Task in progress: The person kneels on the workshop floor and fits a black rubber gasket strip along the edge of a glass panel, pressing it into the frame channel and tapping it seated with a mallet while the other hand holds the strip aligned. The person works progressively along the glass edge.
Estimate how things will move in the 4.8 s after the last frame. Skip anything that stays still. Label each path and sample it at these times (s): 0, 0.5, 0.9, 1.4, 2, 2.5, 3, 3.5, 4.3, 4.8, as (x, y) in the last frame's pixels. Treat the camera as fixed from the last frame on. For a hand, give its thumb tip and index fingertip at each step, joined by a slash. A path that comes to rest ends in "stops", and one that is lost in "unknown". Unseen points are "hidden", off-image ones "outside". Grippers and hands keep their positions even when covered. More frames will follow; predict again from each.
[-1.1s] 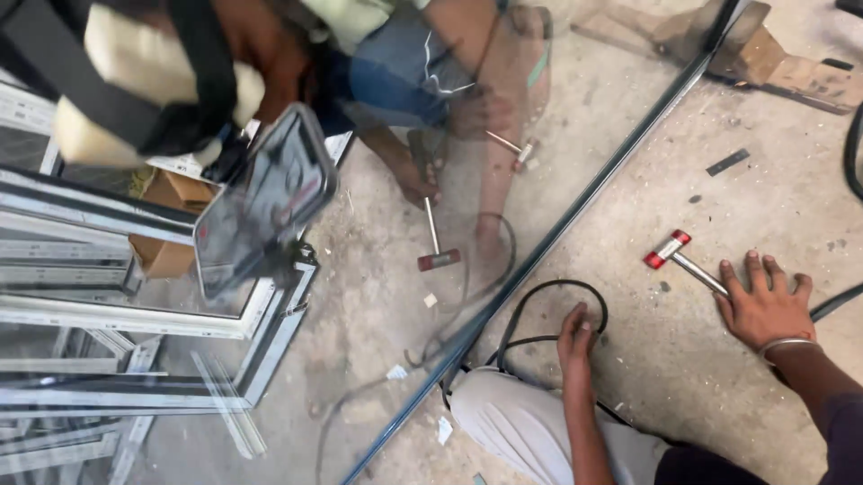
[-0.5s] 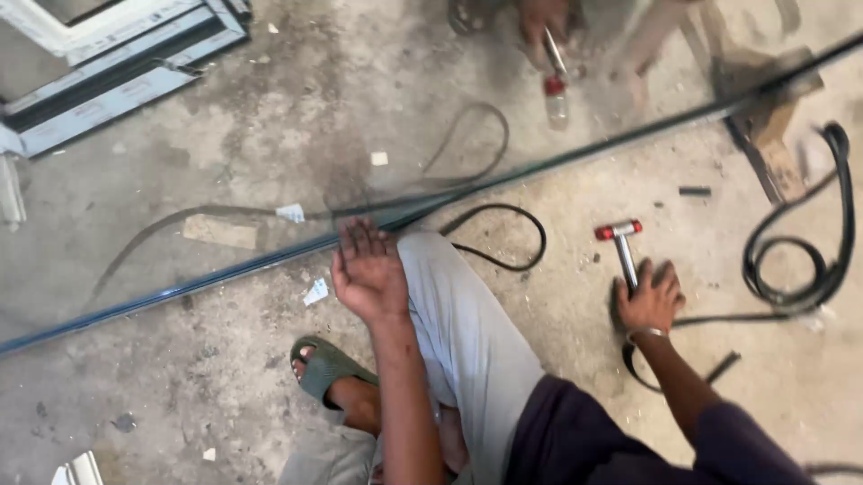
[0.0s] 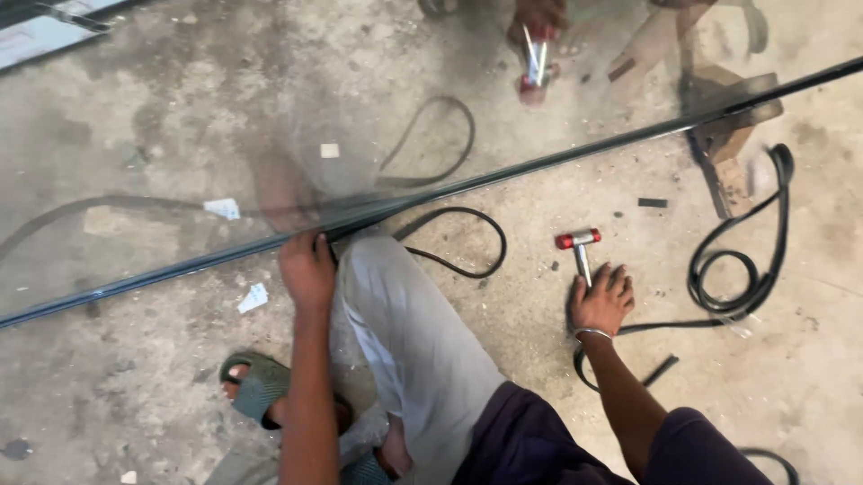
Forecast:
black rubber gasket strip: (337, 242) (324, 264) (283, 306) (215, 289) hidden hidden (233, 263) stops
left hand: (328, 235)/(322, 224) (321, 266)/(312, 269) (276, 314)/(263, 319) (195, 315)/(188, 296) unknown

